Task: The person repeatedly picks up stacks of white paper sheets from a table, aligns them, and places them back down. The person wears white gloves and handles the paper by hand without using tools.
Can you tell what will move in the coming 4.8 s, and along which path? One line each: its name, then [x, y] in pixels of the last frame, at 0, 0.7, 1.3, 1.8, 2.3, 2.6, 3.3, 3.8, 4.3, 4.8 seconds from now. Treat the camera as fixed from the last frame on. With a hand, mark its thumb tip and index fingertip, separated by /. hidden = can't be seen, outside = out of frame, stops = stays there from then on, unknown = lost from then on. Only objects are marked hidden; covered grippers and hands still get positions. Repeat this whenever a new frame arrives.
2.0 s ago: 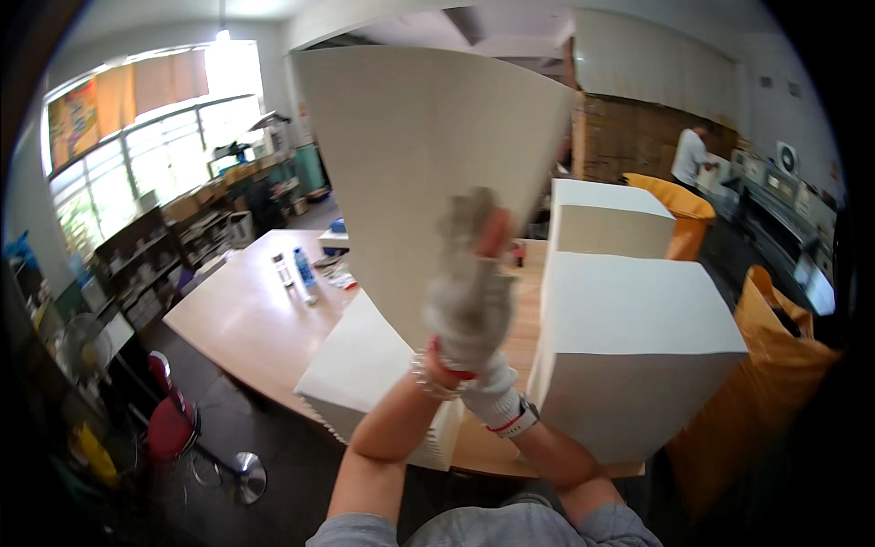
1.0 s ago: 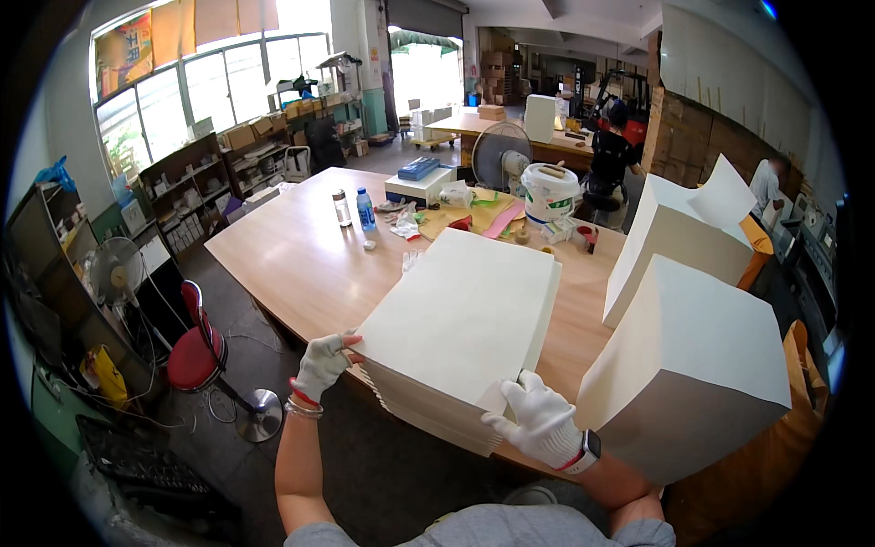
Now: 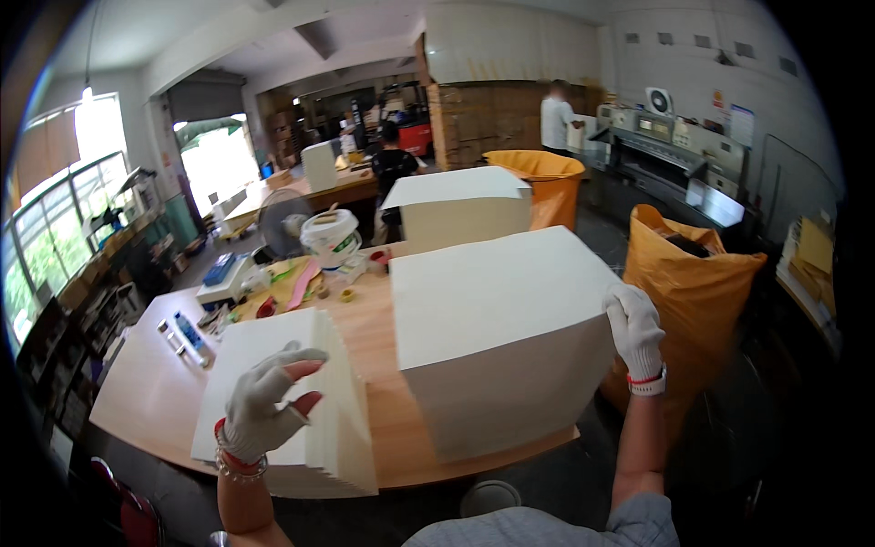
loose white paper sheets: [458, 185] [458, 185] [458, 185] [458, 185] [458, 185] [458, 185] [448, 184] [455, 185] [466, 178] [480, 176]
left hand: [317, 398]/[316, 363] [480, 352]/[485, 307] [515, 469]/[526, 443] [424, 490]/[436, 456] [467, 326]/[467, 282] [471, 229]/[471, 201] [544, 400]/[538, 354] [589, 474]/[579, 446] [648, 376]/[655, 331] [565, 309]/[546, 304]
right hand: [608, 302]/[608, 299] [629, 324]/[634, 299] [654, 464]/[653, 460] [701, 318]/[695, 309] [616, 235]/[611, 225] [624, 236]/[616, 229] [481, 207]/[471, 188] [503, 191]/[498, 191] [510, 194]/[500, 194] [519, 192]/[512, 191]

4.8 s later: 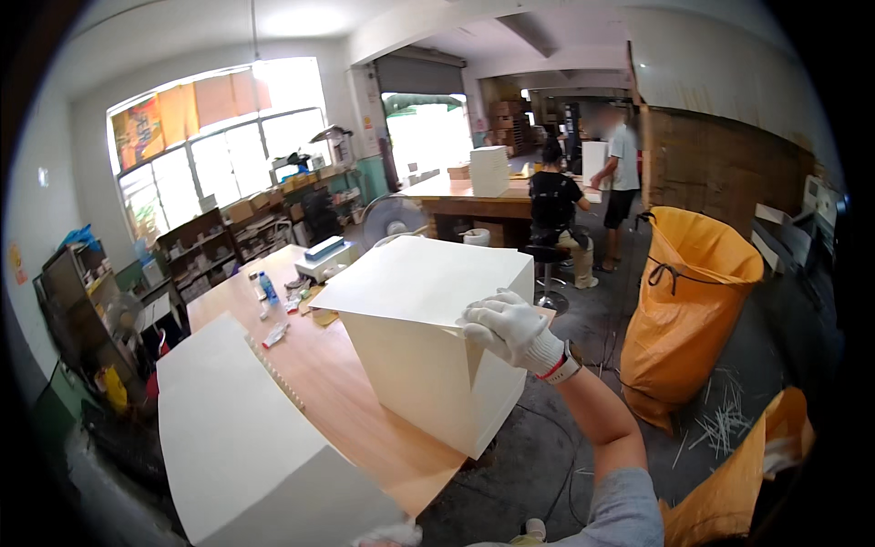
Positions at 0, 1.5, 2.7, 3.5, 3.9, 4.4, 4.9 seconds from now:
loose white paper sheets: [421, 280] [438, 293] [434, 298] [433, 300] [428, 304] [435, 292] [432, 293]
left hand: [382, 516]/[367, 491] [317, 285]/[322, 284] [316, 289]/[324, 287] [312, 294]/[320, 289] [312, 298]/[308, 292] [446, 377]/[415, 342] [447, 358]/[447, 338]
right hand: [469, 332]/[470, 323] [477, 354]/[466, 328] [531, 268]/[523, 258] [533, 266]/[522, 259] [528, 269]/[520, 259] [524, 273]/[516, 259] [526, 269]/[511, 262]

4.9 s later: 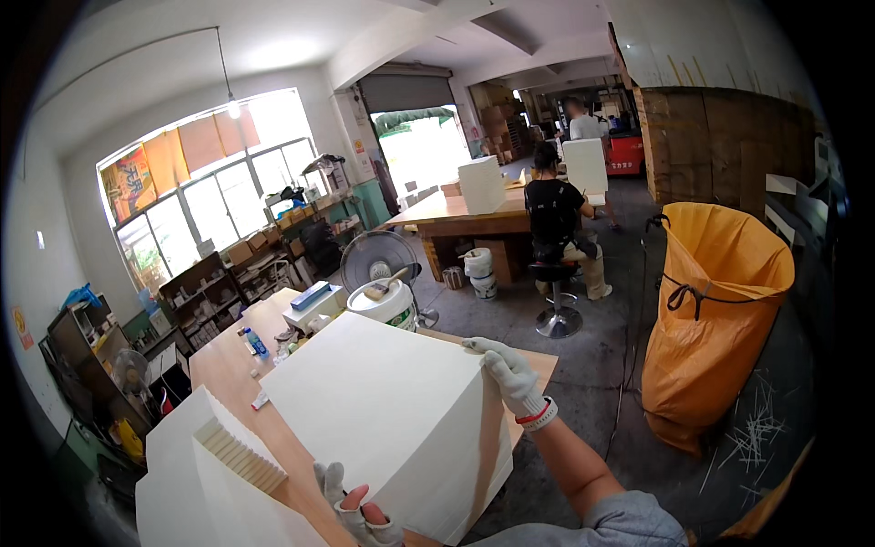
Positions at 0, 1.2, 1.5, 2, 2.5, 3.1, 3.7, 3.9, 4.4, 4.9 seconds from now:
yellow tape roll: hidden [361, 386] [361, 386] [361, 386] [357, 391] [369, 390] [363, 419] [370, 438] [381, 424] [381, 424]
left hand: [363, 497]/[356, 482] [312, 496]/[306, 465] [283, 518]/[279, 480] outside/[306, 534] outside outside [353, 513]/[350, 515] [351, 501]/[346, 502] outside outside
right hand: [488, 354]/[470, 342] [487, 398]/[488, 398] [455, 389]/[459, 386] [412, 371]/[412, 366] [364, 400]/[354, 392] [368, 396]/[364, 394] [388, 407]/[362, 417] [397, 426]/[373, 438] [482, 365]/[455, 353] [465, 545]/outside

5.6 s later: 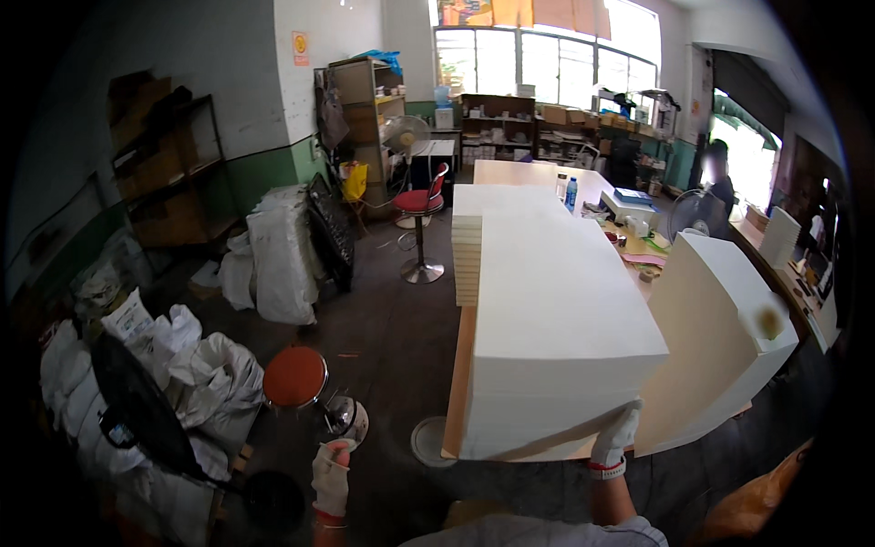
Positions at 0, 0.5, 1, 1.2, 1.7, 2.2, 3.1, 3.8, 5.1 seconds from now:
batch of white paper sheets: [561, 280] [561, 280] [561, 280] [561, 280] [573, 275] [575, 277] [579, 268] stops
left hand: [347, 453]/[350, 446] [378, 352]/[385, 349] [412, 277]/[418, 275] [427, 253]/[434, 247] [513, 304]/[521, 304] [516, 311]/[519, 308] [508, 309]/[530, 302] [516, 303]/[524, 303] [511, 314]/[528, 317]
right hand: [637, 405]/[628, 388] [652, 436]/[660, 423] [515, 453]/[556, 431] [479, 367]/[502, 376] [515, 362]/[506, 391] [538, 298]/[532, 334] [544, 341]/[552, 325] [548, 352]/[551, 323] [550, 350]/[552, 324]

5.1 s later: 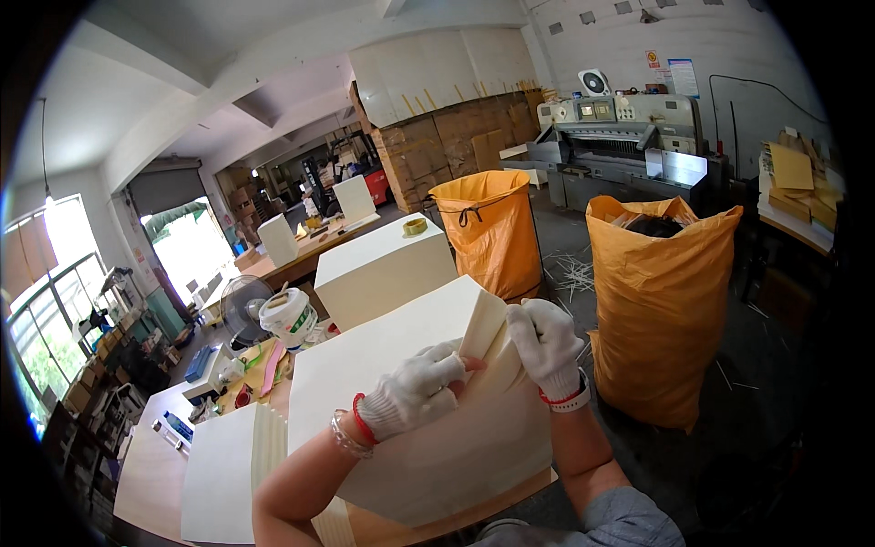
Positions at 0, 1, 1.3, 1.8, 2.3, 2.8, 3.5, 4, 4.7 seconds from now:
left hand: [460, 401]/[473, 369] [464, 399]/[477, 363] [464, 400]/[473, 369] [456, 395]/[474, 362] [456, 394]/[469, 371] [462, 400]/[471, 371] [463, 392]/[469, 369] [461, 396]/[458, 382] [465, 396]/[457, 380]
right hand: [513, 323]/[510, 304] [514, 324]/[513, 304] [512, 323]/[514, 303] [514, 318]/[513, 305] [516, 316]/[514, 308] [518, 310]/[521, 326] [515, 322]/[516, 307] [519, 312]/[521, 320] [518, 308]/[527, 329]

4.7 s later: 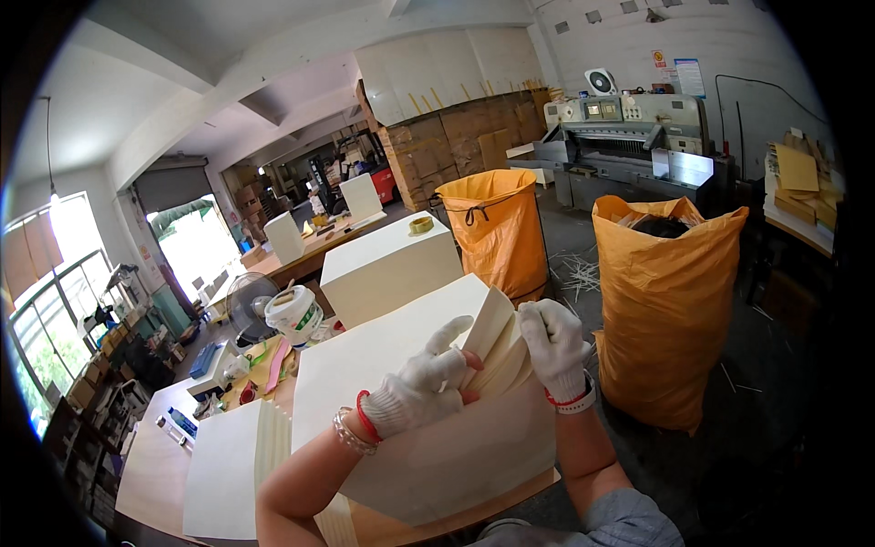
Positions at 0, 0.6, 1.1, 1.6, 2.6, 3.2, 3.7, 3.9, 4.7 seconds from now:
batch of white paper sheets: [388, 350] [387, 350] [388, 350] [389, 350] [377, 340] [172, 345] [164, 392] [205, 447] [231, 471]
left hand: [469, 394]/[461, 378] [457, 391]/[472, 370] [460, 392]/[463, 382] [463, 395]/[463, 383] [377, 328]/[387, 278] [136, 331]/[122, 319] [219, 395]/[165, 355] [203, 462]/[185, 437] [209, 531]/[206, 524]
right hand: [523, 307]/[531, 328] [522, 306]/[532, 331] [525, 308]/[529, 329] [522, 308]/[528, 330] [374, 452]/[370, 430] [325, 485]/[309, 456] [256, 471]/[251, 452] [252, 486]/[262, 472] [275, 538]/[270, 502]

